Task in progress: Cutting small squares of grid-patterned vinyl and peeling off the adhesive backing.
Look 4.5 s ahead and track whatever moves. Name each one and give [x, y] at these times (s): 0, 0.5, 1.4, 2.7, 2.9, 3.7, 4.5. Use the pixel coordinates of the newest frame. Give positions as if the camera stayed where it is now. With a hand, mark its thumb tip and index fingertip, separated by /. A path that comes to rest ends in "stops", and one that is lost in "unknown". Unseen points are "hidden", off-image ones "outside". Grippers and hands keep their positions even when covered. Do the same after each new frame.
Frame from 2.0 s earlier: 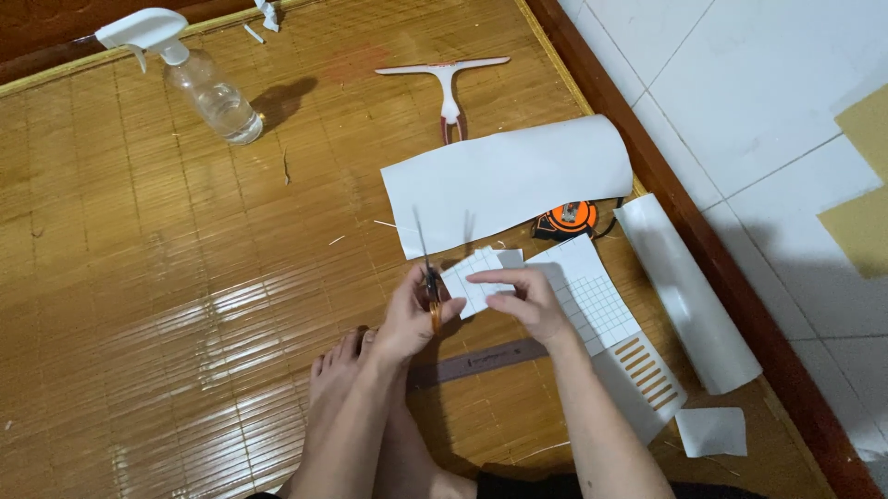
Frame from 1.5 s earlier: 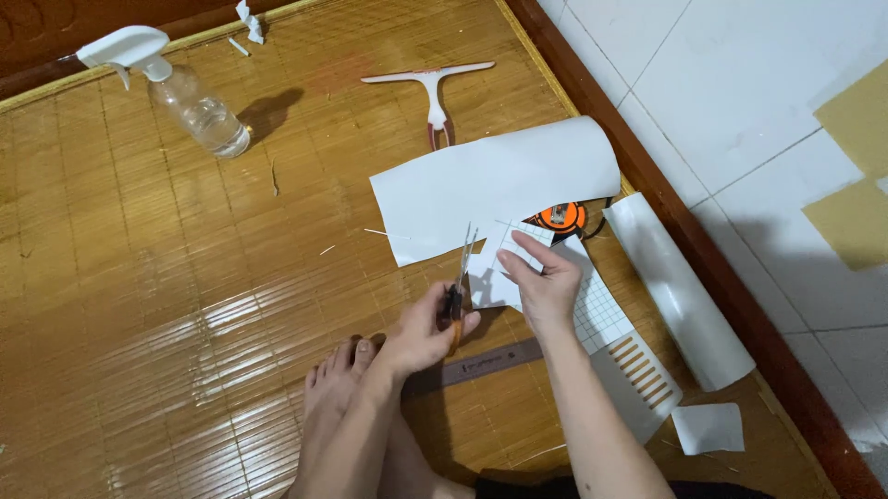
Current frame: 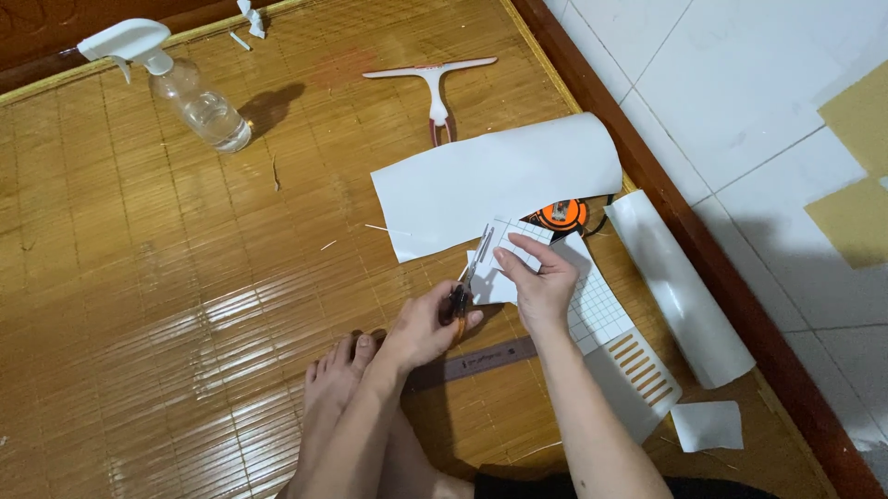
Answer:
orange-handled scissors: [462, 290] [461, 290] [458, 289] [457, 301] [440, 306] hidden [435, 312]
small grid-backed vinyl square: [505, 256] [501, 257] [496, 259] [573, 232] [605, 212] [507, 244] [456, 267]
left hand: [479, 322]/[472, 303] [478, 319]/[470, 304] [477, 316]/[469, 301] [441, 334]/[443, 307] [421, 351]/[426, 316] [495, 262]/[482, 222] [434, 277]/[423, 246]
right hand: [498, 251]/[516, 234] [495, 254]/[512, 237] [485, 260]/[501, 242] [580, 231]/[588, 218] [597, 226]/[603, 211] [512, 270]/[506, 225] [477, 274]/[489, 234]

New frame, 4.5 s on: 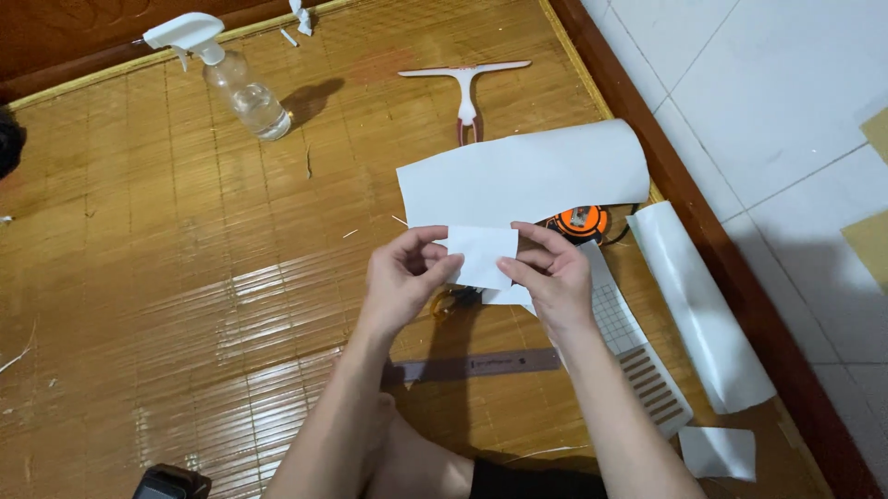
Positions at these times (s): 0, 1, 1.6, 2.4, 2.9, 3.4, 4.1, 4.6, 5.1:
small grid-backed vinyl square: [481, 256] [483, 261] [499, 294] [500, 302] [489, 293] [514, 276] [516, 290] [526, 290] [525, 299]
left hand: [460, 264]/[451, 234] [485, 272]/[487, 256] [471, 297]/[477, 278] [490, 321]/[484, 296] [481, 314]/[478, 294] [499, 283]/[500, 270] [501, 260]/[516, 256] [499, 270]/[530, 259] [538, 276]/[534, 263]
right hand: [501, 264]/[515, 227] [498, 265]/[497, 241] [490, 275]/[490, 242] [508, 327]/[493, 280] [498, 310]/[488, 287] [521, 251]/[517, 237] [542, 266]/[529, 246] [547, 264]/[544, 243] [540, 264]/[542, 254]

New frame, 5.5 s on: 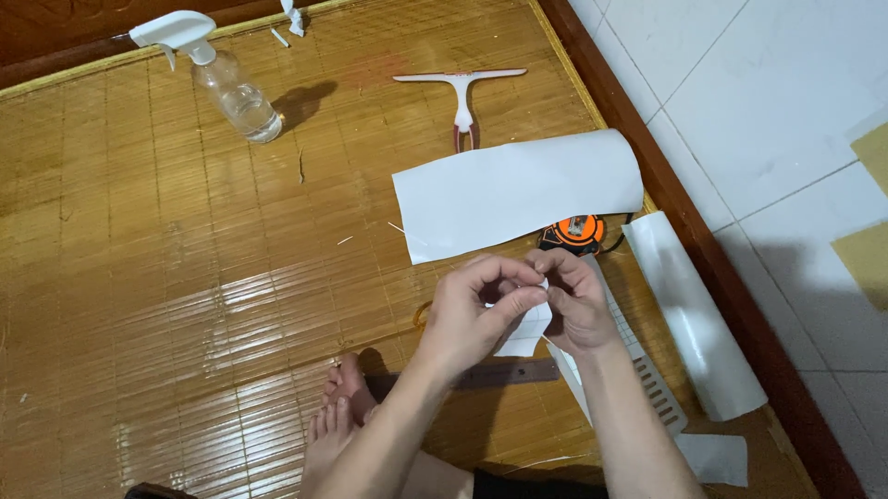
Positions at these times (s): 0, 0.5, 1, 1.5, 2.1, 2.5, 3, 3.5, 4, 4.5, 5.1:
small grid-backed vinyl square: [526, 327] [529, 325] [528, 320] [526, 317] [528, 323] [536, 338] [536, 334] [539, 337] [555, 381] [551, 417] [556, 429]
left hand: [543, 296]/[536, 283] [549, 302]/[537, 287] [549, 297]/[534, 281] [548, 295]/[531, 280] [550, 295]/[535, 280] [557, 304]/[538, 289] [561, 299]/[541, 281] [562, 298]/[544, 281] [571, 336]/[557, 322] [569, 361]/[565, 358] [584, 387]/[564, 358]
right hand: [542, 284]/[543, 272] [544, 286]/[539, 278] [543, 279]/[543, 275] [540, 278]/[537, 272] [541, 279]/[540, 273] [550, 285]/[544, 284] [549, 278]/[547, 276] [554, 280]/[548, 279] [584, 320]/[573, 314] [584, 352]/[571, 346] [593, 372]/[593, 368]

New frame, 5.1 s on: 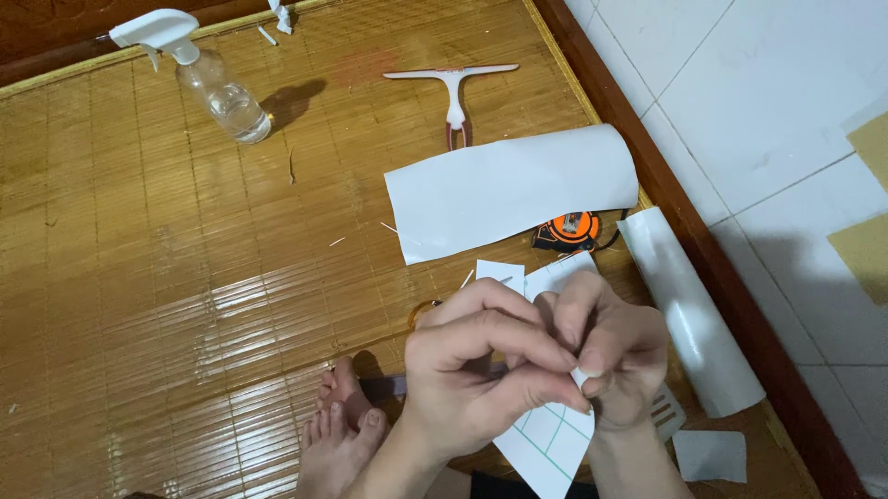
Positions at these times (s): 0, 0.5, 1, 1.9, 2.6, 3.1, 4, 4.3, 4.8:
small grid-backed vinyl square: [549, 439] [544, 443] [549, 445] [561, 461] [561, 469] stops
left hand: [579, 395]/[558, 365] [580, 403]/[554, 376] [571, 401]/[558, 392] [593, 429]/[577, 408] [585, 438]/[573, 430] [595, 442]/[576, 425] [603, 443]/[578, 420] [605, 442]/[579, 417] [604, 440]/[587, 421]
right hand: [588, 381]/[587, 376] [587, 387]/[589, 383] [595, 390]/[579, 377] [607, 415]/[594, 401] [608, 430]/[595, 419] [615, 436]/[603, 422] [620, 426]/[605, 418] stops

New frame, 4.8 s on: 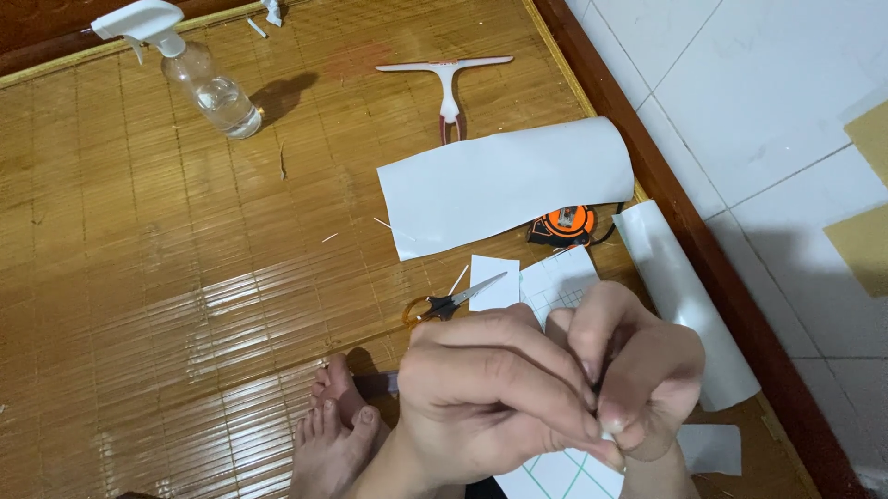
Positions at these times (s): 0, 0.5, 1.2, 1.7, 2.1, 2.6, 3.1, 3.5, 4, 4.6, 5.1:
small grid-backed vinyl square: [562, 473] [564, 473] [554, 468] [547, 457] [546, 452] [548, 450] [542, 452] [537, 433] [555, 454] [493, 327] [499, 334]
left hand: [601, 443]/[584, 424] [607, 443]/[598, 435] [596, 445]/[576, 416] [584, 419]/[563, 397] [583, 413]/[563, 390] [585, 409]/[559, 387] [586, 406]/[555, 399] [555, 366]/[533, 369] [416, 427]/[404, 400] [454, 288]/[432, 301] [499, 326]/[501, 294]
right hand: [623, 429]/[607, 417] [616, 428]/[601, 409] [607, 422]/[594, 407] [588, 400]/[581, 389] [589, 391]/[577, 379] [587, 383]/[579, 381] [573, 385]/[565, 388] [562, 356]/[554, 362] [565, 375]/[569, 389] [537, 342]/[542, 283] [522, 330]/[551, 288]

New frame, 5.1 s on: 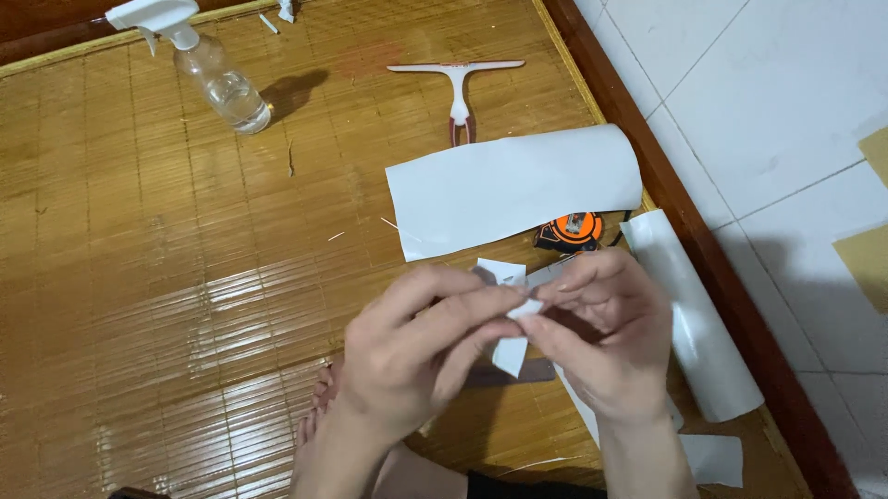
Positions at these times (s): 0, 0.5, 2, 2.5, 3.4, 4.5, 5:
small grid-backed vinyl square: [512, 333] [537, 410] [544, 403] [532, 349] [547, 365] [528, 349] [489, 271]
left hand: [513, 325]/[515, 292] [545, 390]/[556, 359] [559, 421]/[562, 401] [536, 392]/[547, 375] [540, 392]/[544, 371] [529, 363]/[526, 343] [489, 287]/[492, 236]
right hand: [533, 329]/[563, 289] [562, 395]/[589, 336] [590, 406]/[619, 371] [567, 380]/[596, 359] [575, 378]/[621, 365] [550, 356]/[601, 351] [496, 246]/[512, 238]

